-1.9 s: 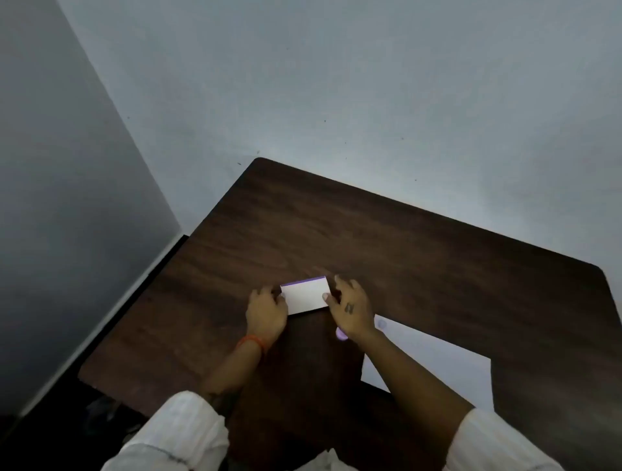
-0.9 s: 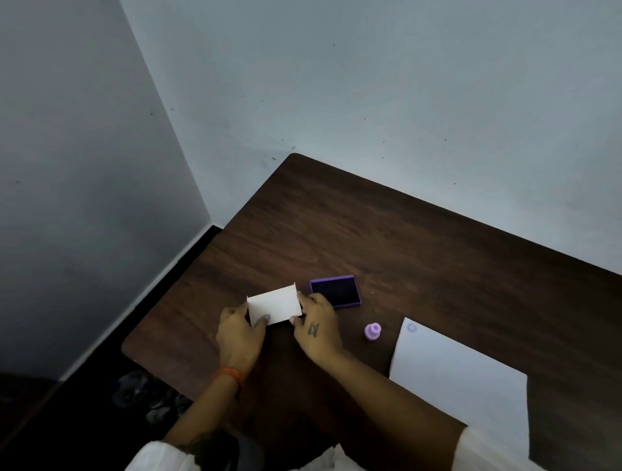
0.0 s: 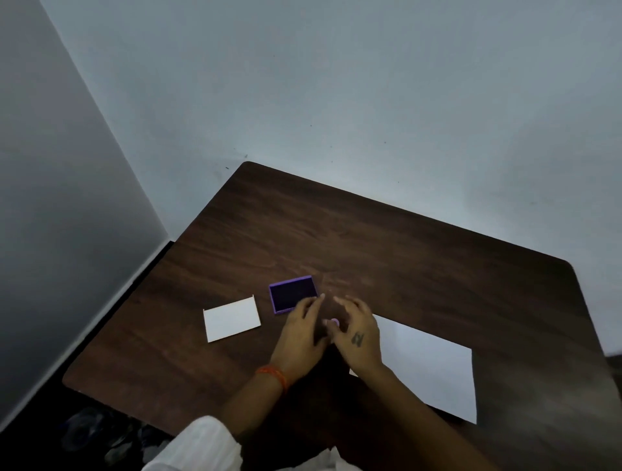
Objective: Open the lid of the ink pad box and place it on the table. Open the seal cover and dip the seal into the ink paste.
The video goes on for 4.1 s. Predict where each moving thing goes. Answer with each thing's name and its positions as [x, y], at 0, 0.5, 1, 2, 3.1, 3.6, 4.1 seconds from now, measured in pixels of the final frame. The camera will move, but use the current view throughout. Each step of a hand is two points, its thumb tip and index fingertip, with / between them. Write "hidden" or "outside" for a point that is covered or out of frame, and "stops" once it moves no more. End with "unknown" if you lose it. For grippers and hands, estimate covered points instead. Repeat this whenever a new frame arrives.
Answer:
small pink seal stamp: [334, 323] [336, 319] [337, 321] [358, 305] [282, 298] [280, 300] [283, 289]
round pink seal cap: [329, 326] [329, 324] [327, 323] [331, 338] stops
left hand: [328, 332]/[324, 290] [333, 330]/[333, 315] [331, 330]/[329, 312] [333, 343]/[336, 326] [288, 310]/[272, 282] stops
right hand: [326, 315]/[335, 298] [332, 321]/[331, 318] [335, 319]/[333, 313] [365, 319]/[359, 305] [288, 308]/[280, 298] [285, 301]/[276, 286] [291, 300]/[286, 292]

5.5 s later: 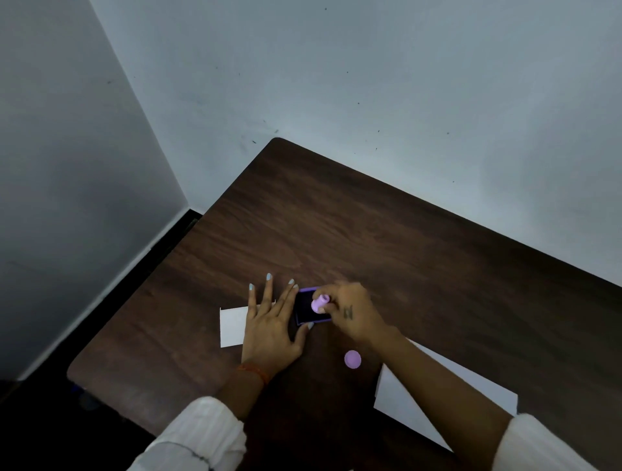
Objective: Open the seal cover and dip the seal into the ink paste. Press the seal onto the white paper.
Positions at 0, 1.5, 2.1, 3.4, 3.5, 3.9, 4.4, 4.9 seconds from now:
small pink seal stamp: [321, 303] [325, 309] [330, 297] [458, 362] [473, 371] [479, 375] [431, 353] [418, 349]
left hand: [310, 321]/[296, 284] [309, 320]/[295, 282] [309, 319]/[296, 282] [333, 336]/[313, 296] [356, 347]/[337, 305] [417, 393]/[406, 325] [415, 387]/[401, 324] [418, 389]/[401, 327]
right hand: [324, 298]/[319, 298] [328, 311]/[323, 303] [334, 301]/[331, 294] [460, 369]/[452, 359] [476, 379]/[462, 364] [483, 380]/[470, 365] [426, 346]/[429, 346] [415, 343]/[419, 342]

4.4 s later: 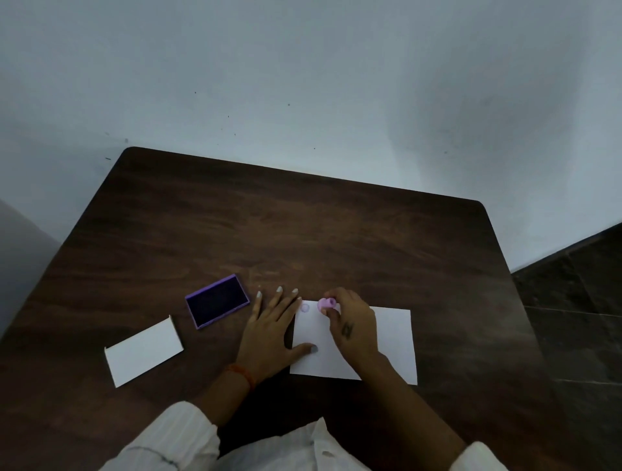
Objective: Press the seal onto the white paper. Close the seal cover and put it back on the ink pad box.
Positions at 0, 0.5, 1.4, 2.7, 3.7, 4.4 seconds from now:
small pink seal stamp: [328, 306] [319, 308] [320, 309] [342, 336] [290, 334] [286, 336]
round pink seal cap: hidden hidden hidden [264, 344] [277, 334] [276, 339]
left hand: [319, 342]/[301, 291] [322, 341]/[301, 294] [319, 339]/[300, 293] [270, 352]/[263, 326] [281, 342]/[278, 312] [281, 340]/[281, 327]
right hand: [323, 301]/[326, 301] [316, 303]/[320, 300] [322, 326]/[320, 313] [343, 339]/[333, 329] [279, 330]/[282, 322] [279, 330]/[284, 323]

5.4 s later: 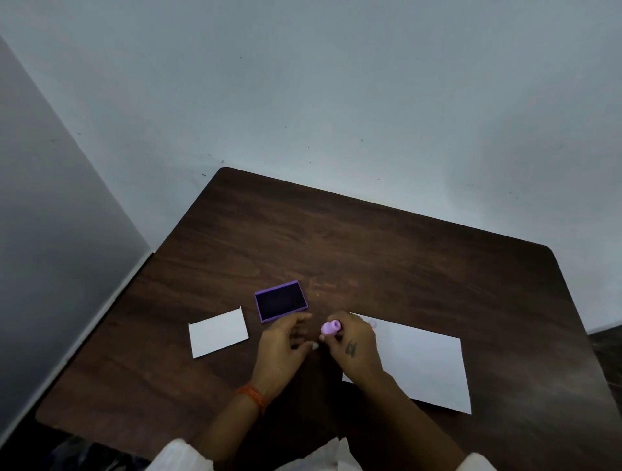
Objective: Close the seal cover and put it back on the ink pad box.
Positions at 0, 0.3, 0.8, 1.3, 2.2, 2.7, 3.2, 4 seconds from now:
white ink pad lid: [218, 333] [218, 333] [218, 333] [218, 332] [282, 303] [284, 308] [284, 307] [282, 301]
left hand: [314, 344]/[310, 311] [311, 344]/[304, 310] [243, 316]/[234, 296] [212, 345]/[183, 328] [272, 315]/[253, 298] [272, 321]/[255, 302] [268, 319]/[256, 301] [260, 303]/[253, 302]
right hand: [333, 314]/[328, 330] [322, 321]/[326, 327] [256, 308]/[274, 278] [229, 338]/[241, 310] [296, 301]/[304, 289] [296, 305]/[308, 289] [297, 304]/[307, 287] [293, 299]/[305, 283]

